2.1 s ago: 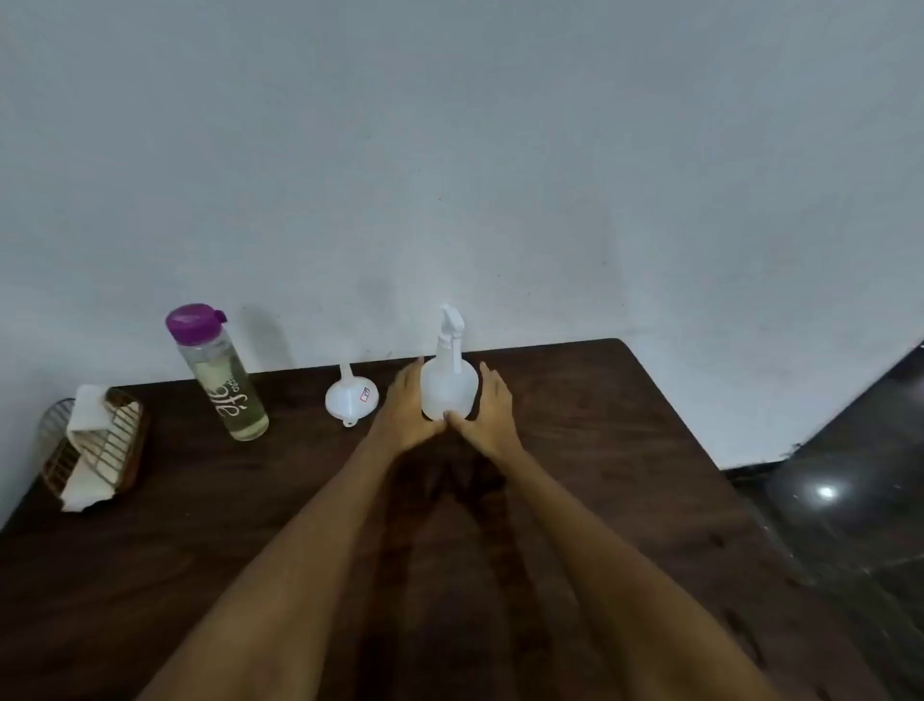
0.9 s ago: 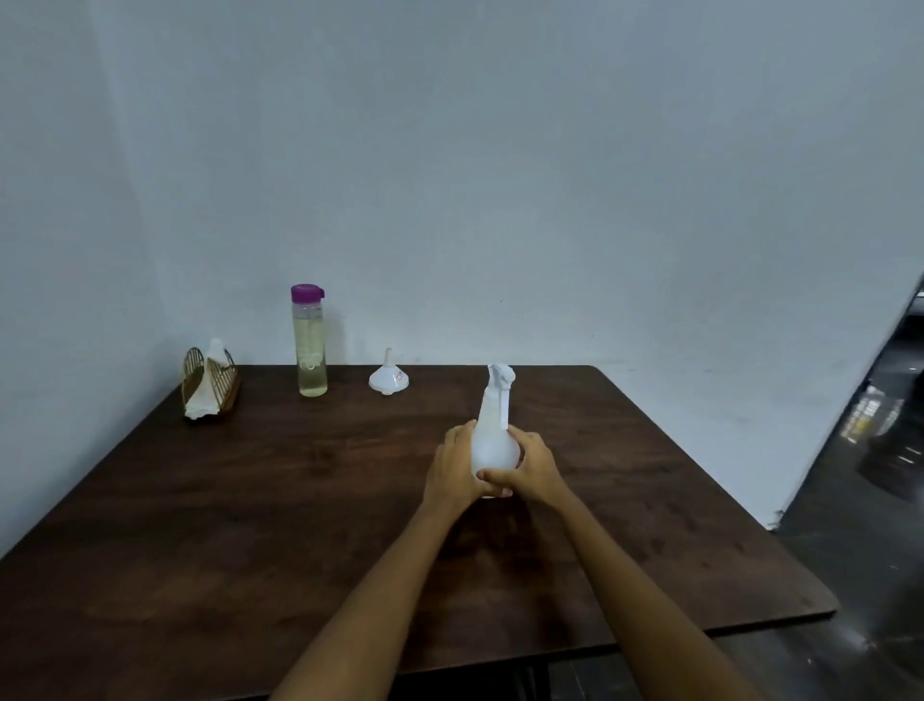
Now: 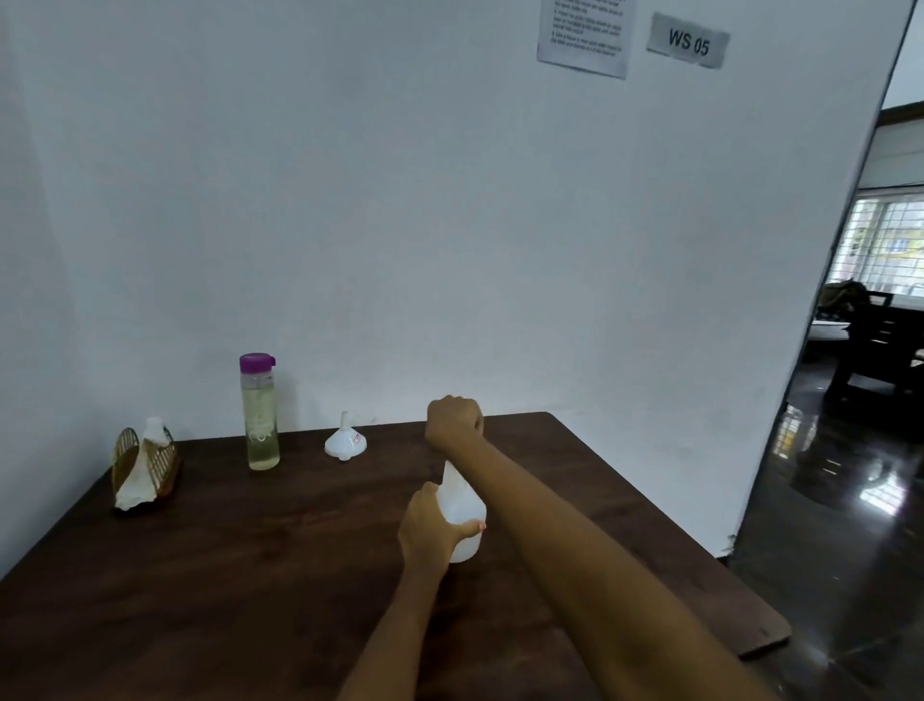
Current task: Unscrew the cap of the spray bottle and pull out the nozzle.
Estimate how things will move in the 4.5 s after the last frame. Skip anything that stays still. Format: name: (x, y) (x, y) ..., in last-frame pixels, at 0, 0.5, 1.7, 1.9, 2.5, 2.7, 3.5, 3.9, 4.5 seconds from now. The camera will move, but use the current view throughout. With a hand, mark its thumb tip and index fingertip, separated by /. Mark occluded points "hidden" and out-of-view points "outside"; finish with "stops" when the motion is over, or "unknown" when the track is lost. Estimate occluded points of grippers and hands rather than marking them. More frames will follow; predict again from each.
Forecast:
white trigger nozzle with tube: (462, 431) (453, 436) (469, 439) (465, 440) (463, 435) (495, 417) (540, 327) (577, 333) (584, 338)
right hand: (444, 435)/(447, 433) (455, 441)/(447, 449) (480, 412)/(465, 425) (467, 418)/(476, 431) (431, 410)/(459, 441) (487, 406)/(478, 404) (547, 336)/(521, 320) (588, 350)/(562, 326) (597, 351)/(571, 329)

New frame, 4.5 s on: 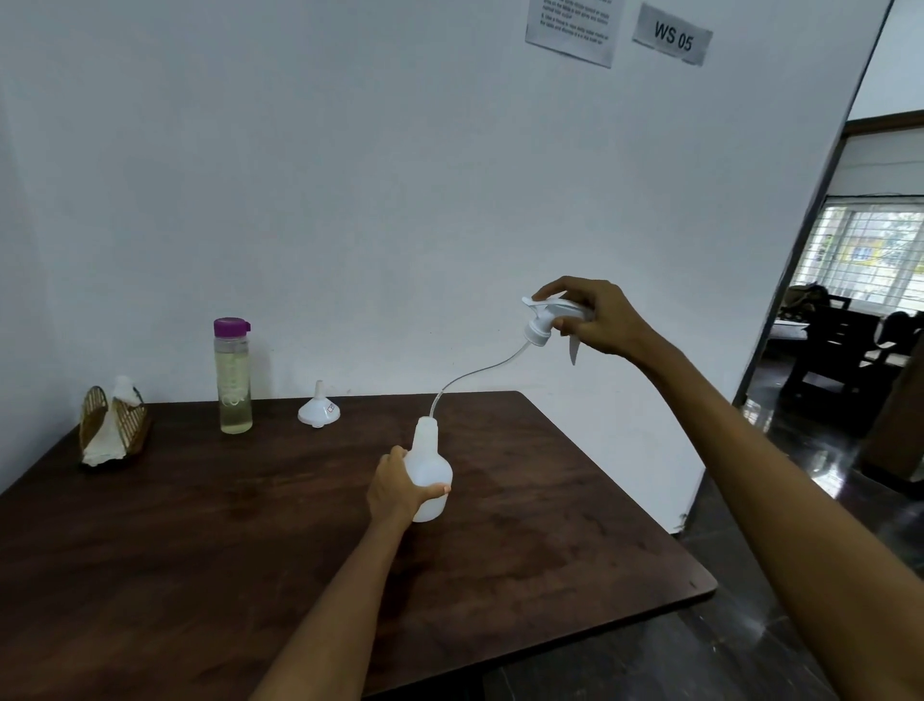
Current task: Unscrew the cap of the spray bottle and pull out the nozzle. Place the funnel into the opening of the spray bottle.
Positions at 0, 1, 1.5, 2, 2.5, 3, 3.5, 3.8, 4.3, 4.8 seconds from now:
white trigger nozzle with tube: (549, 314) (578, 471) (556, 509) (557, 501) stops
white plastic funnel: (318, 409) (318, 409) (318, 409) (318, 409) (318, 409) (318, 409) (311, 403) (298, 406) (286, 416) (311, 402)
left hand: (448, 483)/(405, 453) (446, 482)/(403, 454) (450, 482)/(407, 454) (427, 489)/(383, 441) (264, 502)/(249, 483) (198, 482)/(173, 460) (183, 473)/(171, 456) (181, 471)/(169, 460) (275, 422)/(292, 448) (297, 420)/(275, 415)
right hand: (559, 325)/(536, 304) (566, 472)/(585, 458) (567, 499)/(587, 497) (443, 421)/(443, 412) (322, 435)/(322, 421) (290, 431)/(314, 416) (292, 411)/(337, 379) (279, 407)/(338, 383) (283, 401)/(335, 414) (336, 379)/(347, 377)

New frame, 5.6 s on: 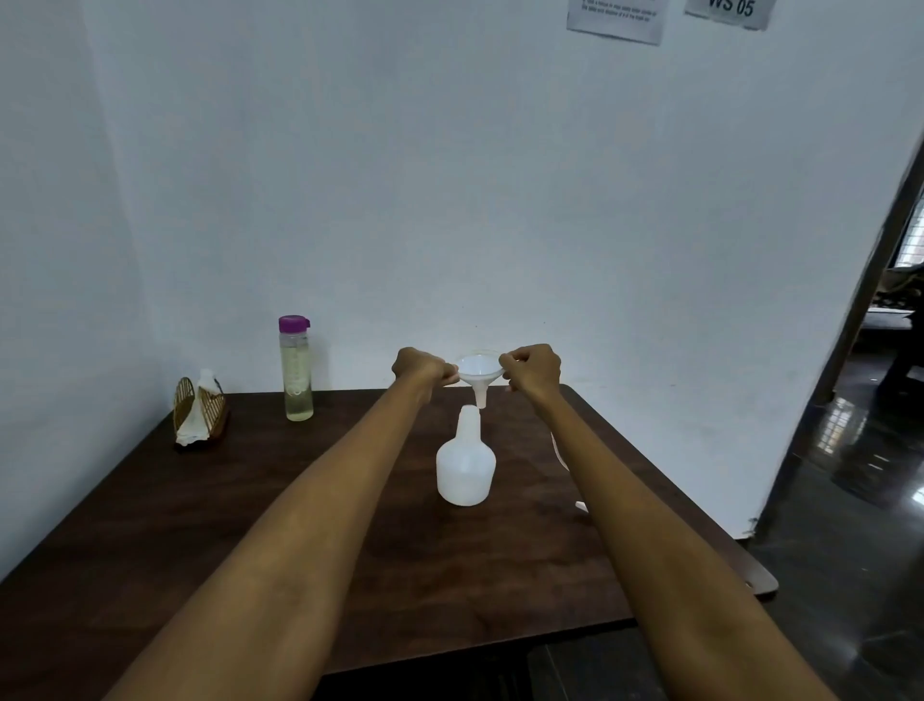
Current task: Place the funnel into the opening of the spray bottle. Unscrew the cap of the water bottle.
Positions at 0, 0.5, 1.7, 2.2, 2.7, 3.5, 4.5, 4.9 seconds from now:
white plastic funnel: (479, 373) (473, 378) (477, 392) stops
clear water bottle with lettering: (296, 376) (296, 376) (296, 376) (293, 372) (296, 394) (309, 466) (315, 457) (313, 457)
purple bottle cap: (293, 324) (293, 324) (293, 324) (291, 323) (293, 336) (305, 389) stops
left hand: (454, 372)/(448, 368) (448, 371)/(440, 368) (275, 450)/(265, 442) unknown
right hand: (510, 365)/(502, 374) (506, 376)/(500, 389) (316, 375)/(330, 370) (268, 400)/(306, 375) (275, 390)/(297, 383) (292, 471)/(309, 447) (277, 394)/(299, 372) (287, 399)/(303, 393)

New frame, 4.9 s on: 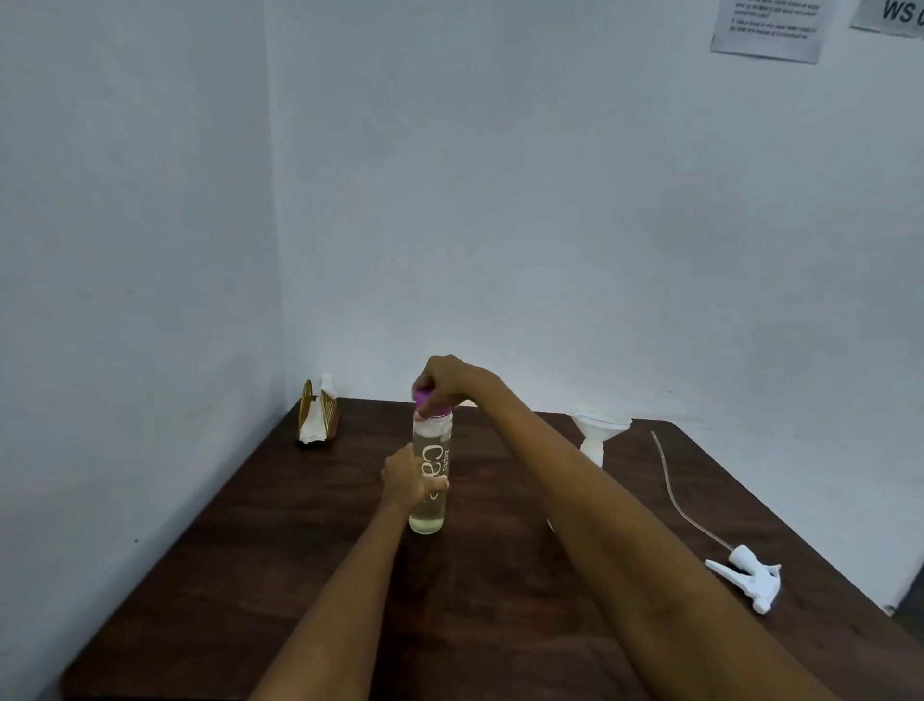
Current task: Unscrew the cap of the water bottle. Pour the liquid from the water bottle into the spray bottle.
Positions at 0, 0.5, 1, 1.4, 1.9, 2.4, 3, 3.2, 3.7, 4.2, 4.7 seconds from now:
clear water bottle with lettering: (430, 473) (432, 472) (432, 472) (432, 472) (431, 472) (432, 471) (431, 463) (431, 462) (431, 461) (445, 470) (581, 494)
purple bottle cap: (430, 402) (432, 403) (440, 404) (434, 401) (434, 401) (435, 400) (536, 381) (652, 449) (710, 578) (718, 591) (718, 591)
left hand: (450, 483)/(427, 460) (453, 489)/(429, 461) (451, 490)/(427, 460) (450, 490)/(426, 461) (452, 491)/(426, 461) (450, 492)/(427, 462) (450, 494)/(428, 465) (450, 493)/(428, 465) (450, 493)/(426, 469) (471, 498)/(441, 474) (601, 524)/(571, 488)
right hand: (420, 415)/(434, 410) (423, 413)/(428, 408) (417, 401)/(412, 399) (434, 413)/(433, 399) (438, 397)/(415, 401) (451, 409)/(423, 395) (520, 393)/(542, 372) (628, 442)/(655, 440) (692, 586)/(724, 571) (543, 463)/(557, 450) (550, 455)/(578, 443)

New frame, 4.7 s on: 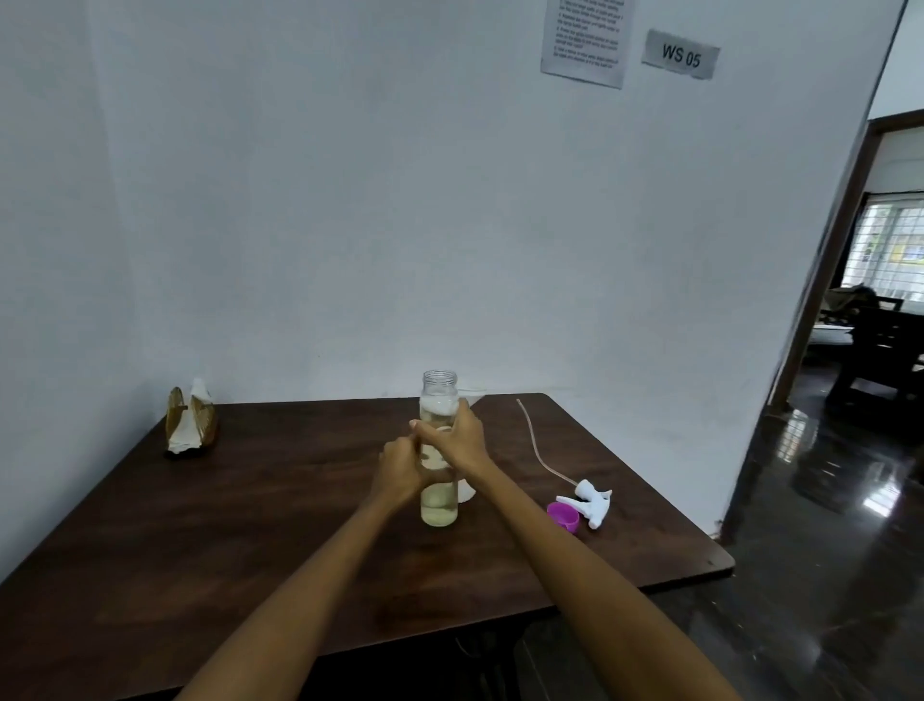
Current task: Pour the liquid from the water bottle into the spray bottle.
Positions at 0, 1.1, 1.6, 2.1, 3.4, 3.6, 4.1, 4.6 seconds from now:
clear water bottle with lettering: (439, 451) (522, 397) (521, 386) (528, 382) stops
left hand: (459, 475)/(436, 451) (441, 385)/(438, 392) (435, 391)/(435, 391) stops
right hand: (412, 423)/(439, 411) (492, 399)/(503, 385) (498, 393)/(506, 377) (502, 399)/(508, 377) (502, 394)/(503, 373) (500, 392)/(504, 373) (499, 394)/(500, 375) (498, 391)/(497, 374)

